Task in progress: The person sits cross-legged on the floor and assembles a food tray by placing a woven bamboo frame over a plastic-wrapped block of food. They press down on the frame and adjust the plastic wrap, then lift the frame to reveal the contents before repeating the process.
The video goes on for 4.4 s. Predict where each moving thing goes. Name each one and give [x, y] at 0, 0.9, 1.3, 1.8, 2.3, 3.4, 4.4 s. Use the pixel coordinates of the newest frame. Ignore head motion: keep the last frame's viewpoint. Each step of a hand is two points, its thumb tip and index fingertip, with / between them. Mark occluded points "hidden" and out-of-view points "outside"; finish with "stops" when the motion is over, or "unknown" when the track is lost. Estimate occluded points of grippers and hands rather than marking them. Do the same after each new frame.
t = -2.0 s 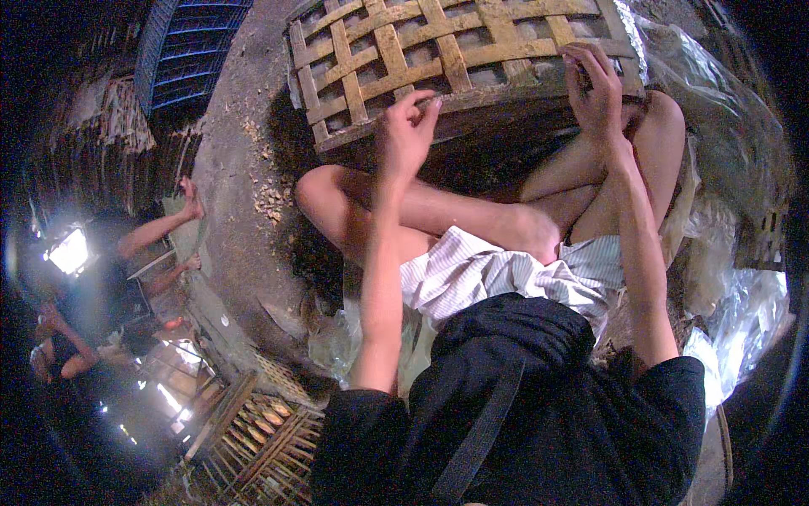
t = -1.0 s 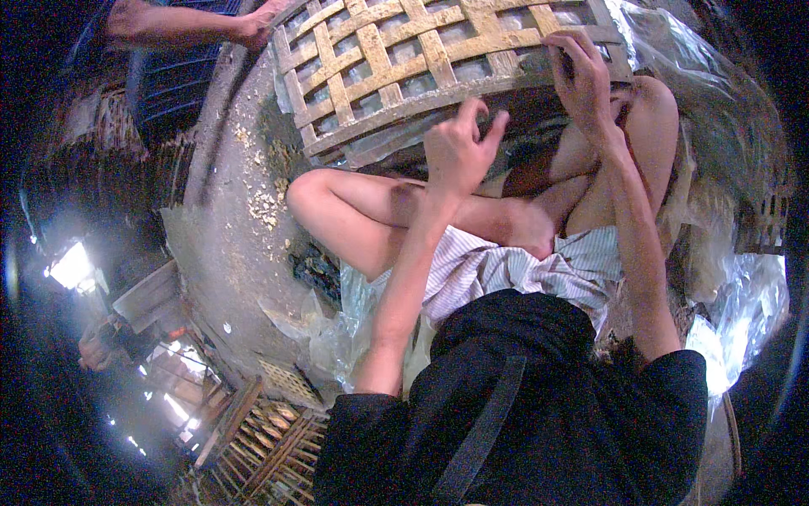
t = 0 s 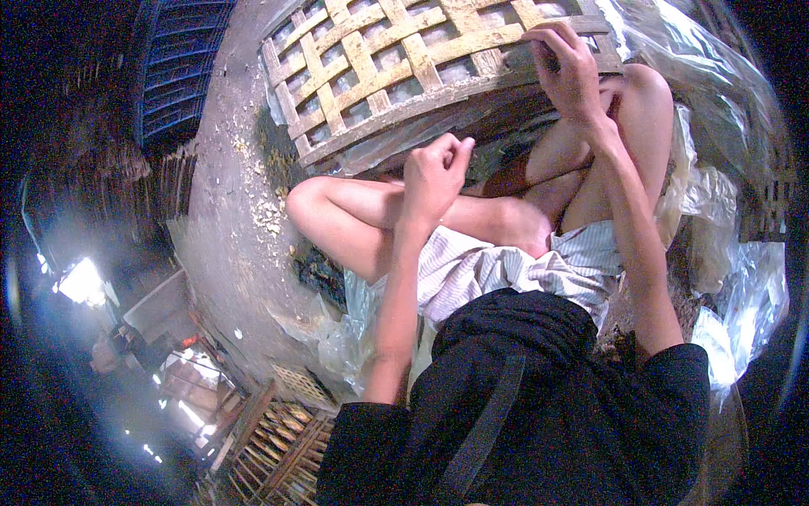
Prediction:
left hand: [469, 142]/[457, 156] [495, 94]/[479, 79] [477, 91]/[466, 82] [461, 76]/[457, 72] [478, 152]/[472, 140] [478, 131]/[466, 134] [451, 73]/[442, 69]

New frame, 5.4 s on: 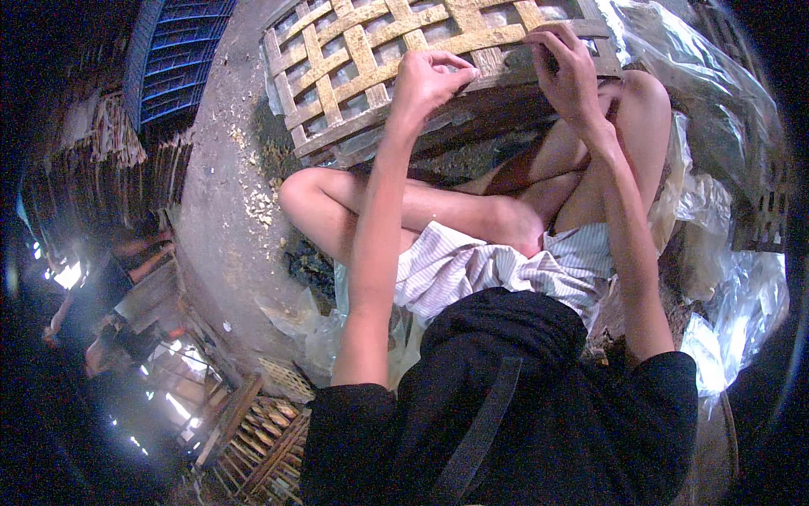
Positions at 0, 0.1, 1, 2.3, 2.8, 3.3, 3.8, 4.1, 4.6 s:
left hand: [479, 74]/[470, 72] [476, 78]/[469, 74] [454, 55]/[448, 70] [480, 99]/[460, 80] [461, 82]/[460, 77] [477, 143]/[474, 134] [424, 120]/[418, 113] [399, 110]/[399, 110] [400, 108]/[400, 107]
right hand: [535, 46]/[528, 35] [536, 44]/[530, 35] [537, 46]/[530, 37] [540, 46]/[532, 38] [541, 46]/[534, 40] [538, 50]/[530, 43] [430, 92]/[419, 82] [440, 85]/[438, 73] [455, 61]/[456, 62]

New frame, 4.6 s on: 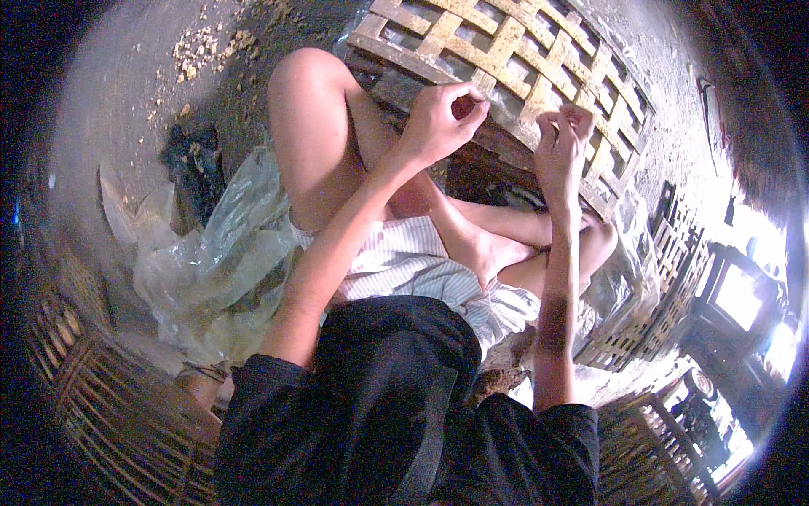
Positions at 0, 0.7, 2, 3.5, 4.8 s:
left hand: [487, 108]/[480, 103] [482, 82]/[475, 86] [475, 77]/[471, 81] [472, 68]/[471, 73] [410, 38]/[425, 53]
right hand: [543, 121]/[541, 121] [496, 105]/[505, 100] [514, 129]/[509, 104] [507, 176]/[513, 168] [476, 91]/[476, 81]

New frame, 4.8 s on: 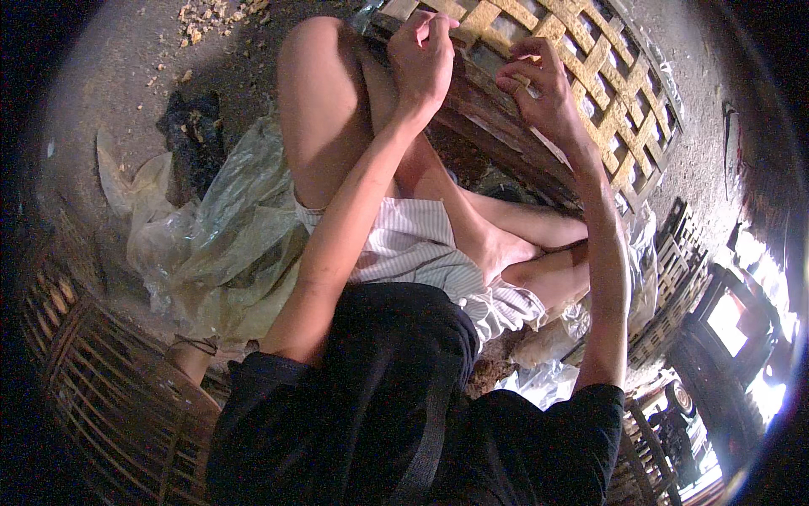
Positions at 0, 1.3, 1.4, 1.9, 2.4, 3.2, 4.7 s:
left hand: [439, 17]/[453, 35] [411, 29]/[422, 19] [409, 32]/[420, 22] [395, 15]/[420, 19] [371, 16]/[405, 12] [362, 18]/[388, 10] [358, 18]/[380, 12]
right hand: [502, 81]/[503, 71] [485, 70]/[460, 50] [482, 72]/[463, 55] [493, 72]/[493, 64] [485, 99]/[484, 76] [435, 48]/[431, 35] [454, 58]/[461, 55]

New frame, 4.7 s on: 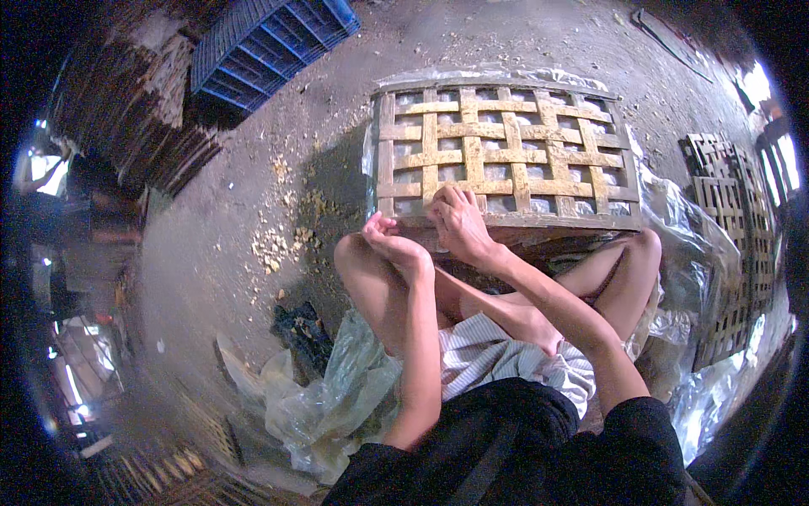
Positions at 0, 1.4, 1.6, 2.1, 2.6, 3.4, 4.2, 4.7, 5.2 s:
left hand: [367, 226]/[378, 213] [467, 94]/[463, 98] [462, 92]/[461, 94] [517, 220]/[511, 218] [458, 171]/[449, 151] [394, 162]/[367, 161] [405, 161]/[372, 161] stops
right hand: [433, 217]/[436, 212] [475, 275]/[480, 272] [473, 271]/[479, 270] [524, 276]/[522, 275] [525, 108]/[550, 97] [514, 94]/[535, 85] [506, 81]/[518, 80] [501, 82]/[510, 81] [498, 84]/[504, 84]

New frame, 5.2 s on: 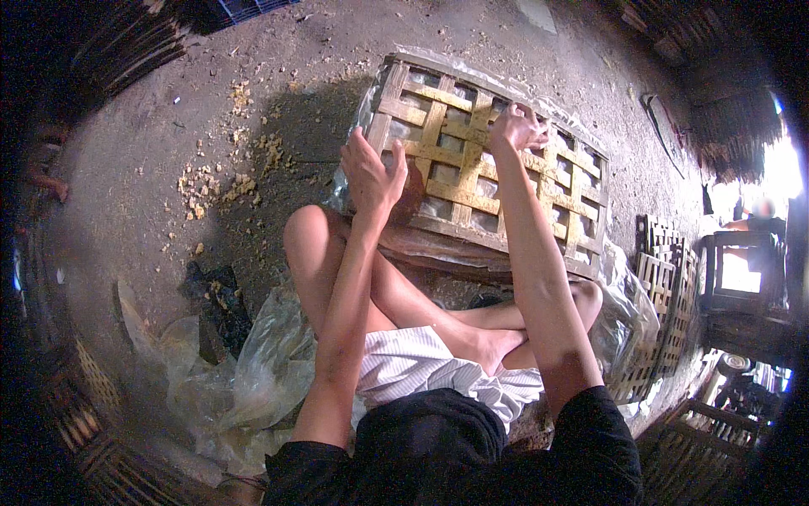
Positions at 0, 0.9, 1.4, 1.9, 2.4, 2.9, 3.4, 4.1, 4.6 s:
right hand: [510, 101]/[515, 104] [496, 95]/[512, 104] [637, 193]/[641, 192] [517, 112]/[512, 99] [512, 113]/[504, 99] [584, 118]/[592, 115] [543, 111]/[545, 91] [474, 94]/[454, 77] [478, 86]/[473, 76]

